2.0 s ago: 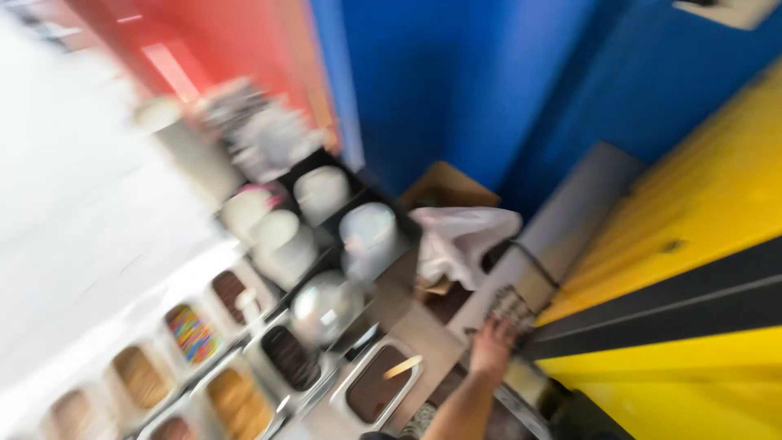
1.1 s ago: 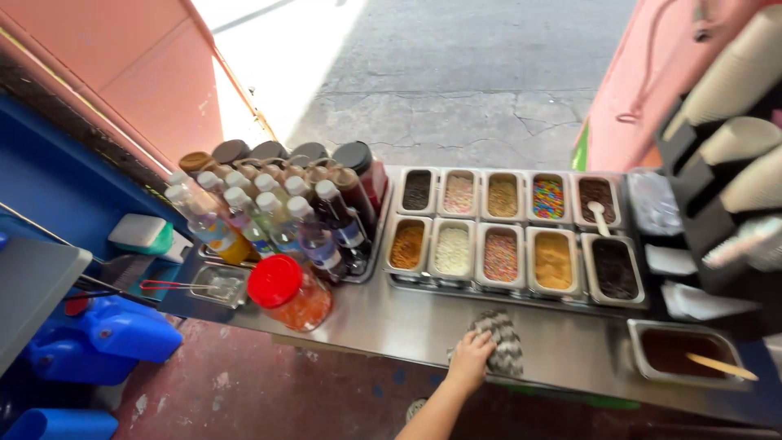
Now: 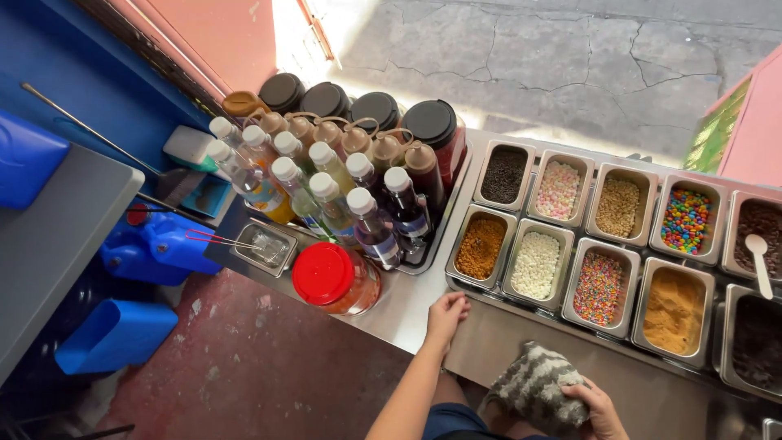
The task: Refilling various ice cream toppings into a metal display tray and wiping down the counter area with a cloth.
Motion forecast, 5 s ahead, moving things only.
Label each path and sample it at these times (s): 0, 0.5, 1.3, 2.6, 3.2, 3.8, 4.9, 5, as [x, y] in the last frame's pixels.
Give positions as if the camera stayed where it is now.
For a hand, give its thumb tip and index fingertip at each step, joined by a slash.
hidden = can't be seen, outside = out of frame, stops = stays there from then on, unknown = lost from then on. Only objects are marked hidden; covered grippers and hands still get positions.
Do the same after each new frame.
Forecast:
grey and white striped cloth: [538, 387] [546, 394] [526, 384] [525, 389] [506, 369] [465, 348] [527, 382] [530, 387]
metal pan of orange-brown crumble: [480, 246] [483, 245] [489, 244] [481, 245] [477, 261] [464, 286] [469, 331] [471, 334]
left hand: [462, 300]/[465, 294] [474, 273]/[468, 275] [478, 277]/[462, 277] [473, 277]/[455, 276] [466, 295]/[451, 294] [445, 320]/[434, 316] [428, 341]/[437, 325] [432, 338]/[442, 322]
right hand: [564, 387]/[556, 373] [563, 411]/[572, 409] [534, 426]/[520, 406] [494, 437]/[497, 419] [516, 380]/[508, 360] [469, 346]/[472, 335] [534, 378]/[525, 369] [539, 382]/[530, 374]

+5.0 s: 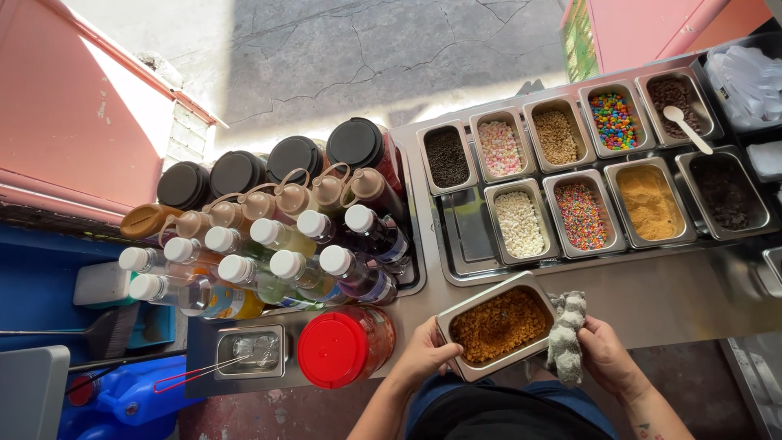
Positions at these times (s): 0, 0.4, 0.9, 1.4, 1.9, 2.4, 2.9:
grey and white striped cloth: [566, 336] [565, 348] [568, 341] [553, 342] [504, 314] [583, 335] [564, 323]
metal pan of orange-brown crumble: [499, 326] [498, 321] [491, 323] [500, 362] [527, 368] [493, 323] [441, 327]
left hand: [461, 347]/[460, 326] [460, 330]/[458, 333] [444, 321]/[435, 333] [454, 344]/[441, 345] [478, 336]/[464, 337] [447, 319]/[441, 330] [417, 349]/[418, 359]
right hand: [571, 328]/[559, 324] [572, 341]/[560, 334] [571, 345]/[564, 323] [548, 341]/[537, 327] [498, 307]/[495, 305] [588, 327]/[573, 312] [570, 327]/[563, 312]

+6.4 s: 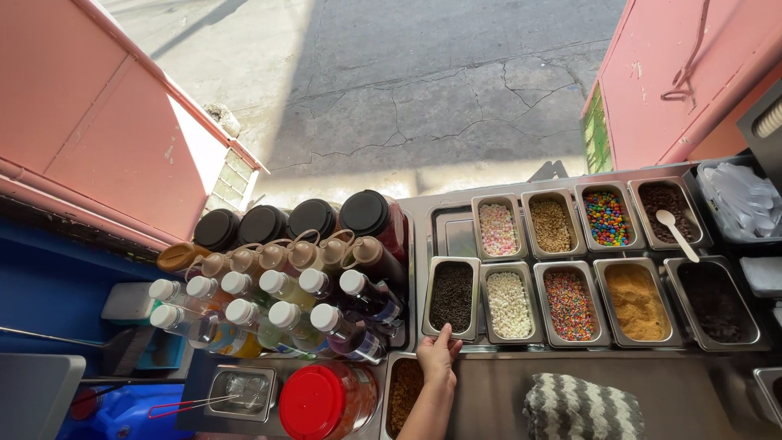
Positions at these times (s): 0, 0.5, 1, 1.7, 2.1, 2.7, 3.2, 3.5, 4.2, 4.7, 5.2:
grey and white striped cloth: hidden hidden [552, 438] [623, 428] outside outside outside outside outside outside outside
metal pan of dark chocolate sprinkles: [452, 297] [448, 324] [478, 381] outside outside outside outside outside [573, 418] outside [549, 432]
left hand: [448, 324]/[443, 339] [448, 354]/[445, 369] [478, 413]/[476, 427] outside outside outside outside [502, 436]/outside outside/[535, 425] [523, 428]/[505, 437] [522, 422]/[514, 421]

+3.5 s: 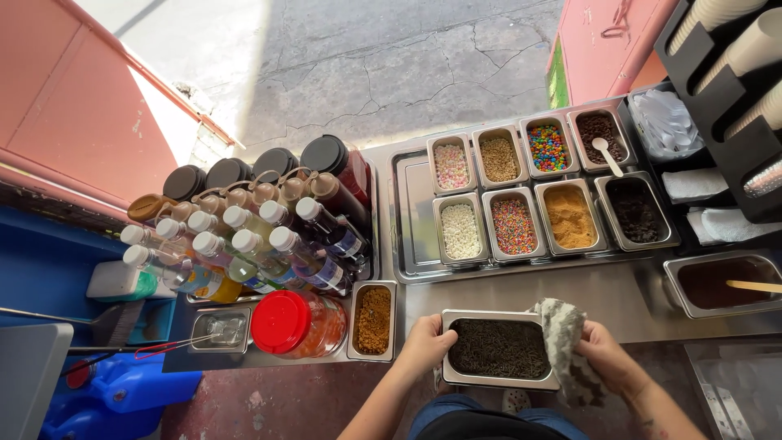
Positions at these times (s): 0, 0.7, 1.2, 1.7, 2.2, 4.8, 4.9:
grey and white striped cloth: [567, 350] [522, 360] [537, 361] [535, 340] [514, 355] hidden hidden
metal pan of dark chocolate sprinkles: [499, 350] [504, 310] [487, 336] [485, 325] [474, 300] [409, 170] [410, 170]
left hand: [449, 337]/[441, 340] [476, 339]/[478, 326] [463, 324]/[449, 333] [465, 323]/[459, 323] [456, 311]/[454, 311] [402, 181]/[397, 185] [430, 216]/[426, 220]
right hand: [562, 339]/[553, 339] [527, 354]/[522, 347] [529, 347]/[523, 346] [529, 338]/[523, 322] [516, 351]/[523, 332] unknown

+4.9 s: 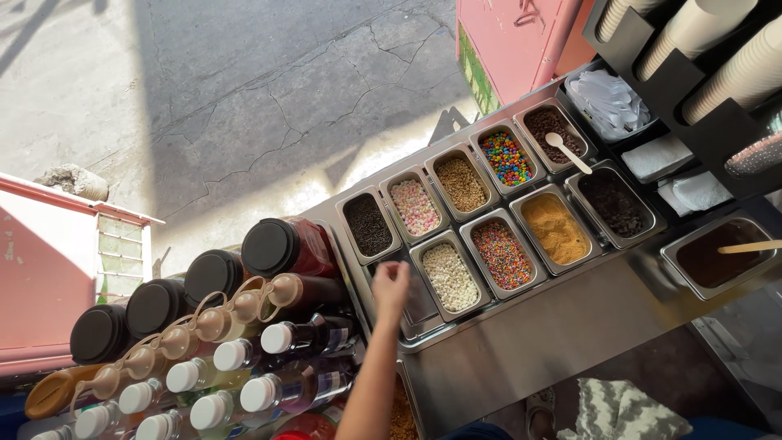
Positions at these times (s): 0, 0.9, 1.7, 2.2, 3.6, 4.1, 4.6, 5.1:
grey and white striped cloth: hidden [544, 379] [469, 347] [476, 318] [587, 390] [595, 372] [589, 374] [582, 381]
metal pan of white chips: [448, 276] [431, 285] [425, 309] [439, 340] [534, 402] [545, 389] [564, 369] [539, 342]
left hand: [407, 265]/[402, 268] [420, 301]/[414, 299] [413, 323]/[407, 314] [418, 351]/[416, 339] [511, 368]/[527, 354] [523, 358]/[522, 342] [531, 367]/[526, 372] [534, 367]/[522, 384]

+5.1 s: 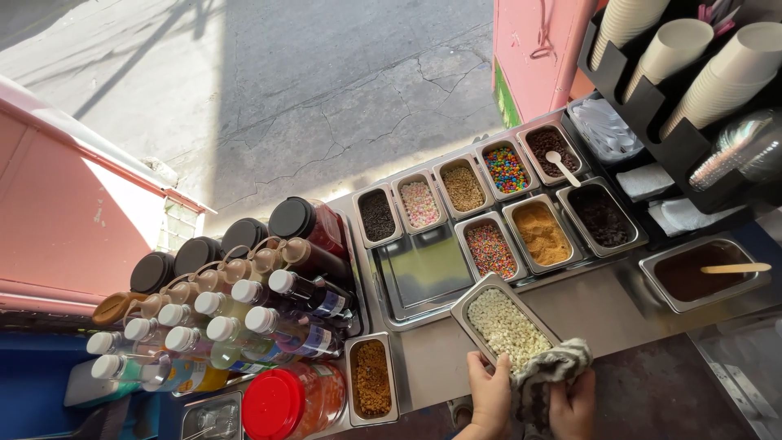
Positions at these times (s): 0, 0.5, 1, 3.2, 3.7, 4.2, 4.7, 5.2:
grey and white striped cloth: [550, 376] [510, 385] [533, 384] hidden hidden [527, 376] [524, 368] [562, 345]
metal pan of white chips: [507, 328] [433, 302] [404, 284] [395, 284] stops
metal pan of pastel mini marshmallows: [419, 203] [419, 203] [419, 203] [425, 209] [433, 249] [455, 294] [491, 331] [500, 357]
left hand: [502, 353]/[489, 366] [427, 321]/[422, 322] [395, 293]/[388, 295] [437, 225]/[434, 233] [445, 272]/[442, 280] [466, 323]/[463, 321] [494, 364]/[481, 371] [478, 386]/[481, 370]
right hand: [557, 372]/[566, 368] [520, 379]/[523, 354] [544, 376]/[546, 364] unknown

